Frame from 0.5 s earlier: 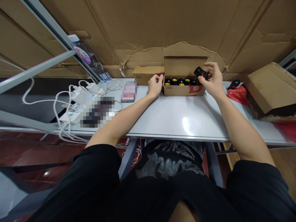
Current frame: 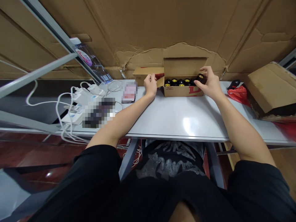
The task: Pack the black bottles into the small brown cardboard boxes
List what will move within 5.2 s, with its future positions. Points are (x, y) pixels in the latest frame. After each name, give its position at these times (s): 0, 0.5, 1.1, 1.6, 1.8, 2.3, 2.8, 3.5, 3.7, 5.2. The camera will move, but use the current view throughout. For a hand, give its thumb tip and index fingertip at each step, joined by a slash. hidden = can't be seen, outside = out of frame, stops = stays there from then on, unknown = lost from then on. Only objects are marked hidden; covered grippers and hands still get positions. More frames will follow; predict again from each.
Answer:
small brown cardboard box: (184, 88) (183, 88) (184, 88) (185, 88) (185, 88) (185, 87) (185, 86) (194, 82) (191, 80) (190, 78)
small brown cardboard box: (146, 75) (146, 75) (146, 75) (146, 75) (146, 75) (146, 75) (146, 75) (146, 75) (154, 76) (156, 84)
right hand: (193, 83)/(197, 72) (196, 83)/(195, 86) (198, 78)/(198, 81) (211, 62)/(211, 58) (201, 70)/(199, 71) (205, 70)/(203, 67) (195, 86)/(195, 82) (202, 84)/(208, 80) (198, 82)/(201, 77) (204, 82)/(204, 73)

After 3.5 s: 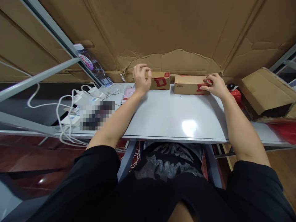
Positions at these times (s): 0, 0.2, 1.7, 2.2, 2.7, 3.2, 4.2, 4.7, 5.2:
small brown cardboard box: (192, 85) (189, 83) (188, 82) (188, 81) (188, 81) (189, 81) (197, 79) stops
small brown cardboard box: (154, 81) (153, 80) (153, 87) (154, 91) (160, 90) (165, 90) stops
left hand: (152, 71)/(150, 73) (148, 71)/(144, 72) (151, 89)/(145, 81) (151, 95)/(146, 86) (157, 93)/(152, 85) (164, 91)/(160, 85) (161, 55)/(159, 60) (156, 82)/(154, 76) (147, 88)/(147, 88)
right hand: (199, 88)/(204, 83) (196, 86)/(198, 81) (201, 85)/(201, 77) (201, 85)/(201, 77) (198, 88)/(201, 76) (194, 91)/(199, 76) (177, 97)/(175, 88) (184, 89)/(185, 83) (182, 92)/(182, 91)

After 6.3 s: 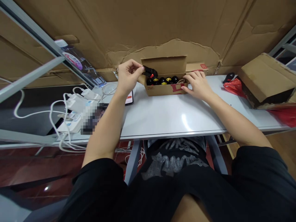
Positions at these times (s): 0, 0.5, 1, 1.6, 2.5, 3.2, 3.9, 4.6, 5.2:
black bottle: (150, 72) (174, 85) (183, 96) (182, 93) (183, 93) stops
black bottle: hidden hidden hidden (174, 80) (174, 85) (179, 96) (179, 96) (179, 96) (177, 94)
black bottle: hidden hidden hidden hidden hidden hidden (168, 72) (174, 90) (170, 95)
left hand: (147, 66)/(144, 72) (170, 82)/(164, 88) (170, 84)/(172, 84) (169, 86)/(170, 82) (170, 86)/(171, 80) (160, 84)/(158, 85) (167, 71)/(165, 70) (174, 97)/(175, 86) (170, 103)/(170, 92)
right hand: (183, 86)/(181, 77) (177, 91)/(174, 81) (183, 95)/(183, 94) (183, 95)/(181, 88) (184, 95)/(182, 88) (183, 95)/(183, 88) (182, 86)/(179, 78) (174, 93)/(173, 83) (178, 94)/(174, 88)

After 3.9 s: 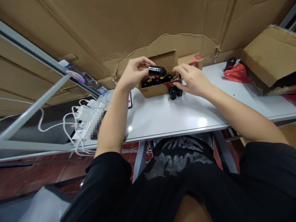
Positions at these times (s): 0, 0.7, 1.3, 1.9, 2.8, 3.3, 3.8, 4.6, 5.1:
black bottle: (157, 71) (166, 88) (165, 94) (157, 94) stops
black bottle: hidden hidden hidden hidden (145, 77) (148, 71) (154, 81) (148, 89) (151, 95)
black bottle: hidden hidden hidden hidden (168, 69) (166, 76) (167, 87) (166, 93) (165, 92)
left hand: (157, 70)/(156, 69) (168, 95)/(168, 83) (168, 101)/(166, 91) (153, 82)/(151, 80) (144, 75)/(143, 71) (140, 69)/(141, 67) (158, 91)/(152, 73) (151, 99)/(151, 89) (152, 99)/(153, 93)
right hand: (176, 83)/(172, 75) (167, 92)/(166, 80) (175, 91)/(169, 86) (168, 77)/(163, 82) (165, 66)/(165, 59) (163, 85)/(165, 72) (162, 93)/(161, 84) (168, 96)/(160, 89) (167, 95)/(161, 89)

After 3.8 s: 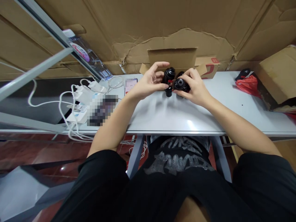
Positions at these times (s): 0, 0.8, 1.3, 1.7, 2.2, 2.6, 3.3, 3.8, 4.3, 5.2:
black bottle: (169, 76) (159, 83) (160, 90) stops
black bottle: (182, 84) (178, 91) (176, 90) stops
black bottle: hidden hidden hidden hidden (161, 75) (162, 76) (163, 76) (159, 61) (170, 103) (168, 98)
black bottle: hidden hidden hidden hidden (170, 75) (171, 74) (173, 72) (175, 69) (171, 68) (182, 100)
left hand: (171, 87)/(169, 67) (160, 93)/(162, 84) (160, 94)/(162, 87) (159, 78)/(160, 75) (159, 82)/(163, 79) (160, 82)/(164, 78) (162, 82)/(167, 78) (163, 69)/(164, 58) (169, 107)/(174, 102) (177, 108)/(179, 88)
right hand: (174, 90)/(174, 81) (177, 94)/(170, 85) (177, 93)/(172, 85) (179, 78)/(175, 76) (168, 77)/(170, 74) (173, 77)/(166, 75) unknown

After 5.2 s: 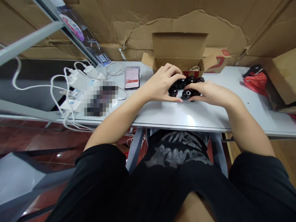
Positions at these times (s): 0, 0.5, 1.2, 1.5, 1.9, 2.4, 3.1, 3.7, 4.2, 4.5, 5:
black bottle: (173, 90) (176, 91) (176, 90) (177, 89) (174, 88) (162, 87) (162, 87) (162, 87) (162, 87) hidden hidden
black bottle: (189, 94) (186, 92) (189, 92) (189, 91) (181, 90) (181, 91) (181, 91) (181, 91) (181, 91) hidden hidden
left hand: (181, 102)/(185, 80) (184, 99)/(183, 86) (180, 94)/(181, 87) (183, 96)/(186, 81) (179, 96)/(186, 77) (181, 93)/(182, 70) (104, 104)/(104, 99) (156, 118)/(150, 112) (162, 106)/(164, 99) (187, 97)/(193, 81) (181, 92)/(184, 76)
right hand: (189, 98)/(181, 92) (185, 97)/(177, 88) (185, 97)/(181, 86) (187, 95)/(181, 84) (185, 98)/(180, 78) (188, 94)/(183, 74) (183, 96)/(177, 82) (182, 95)/(176, 81) (183, 96)/(179, 81) (188, 92)/(185, 76) (195, 78)/(193, 67)

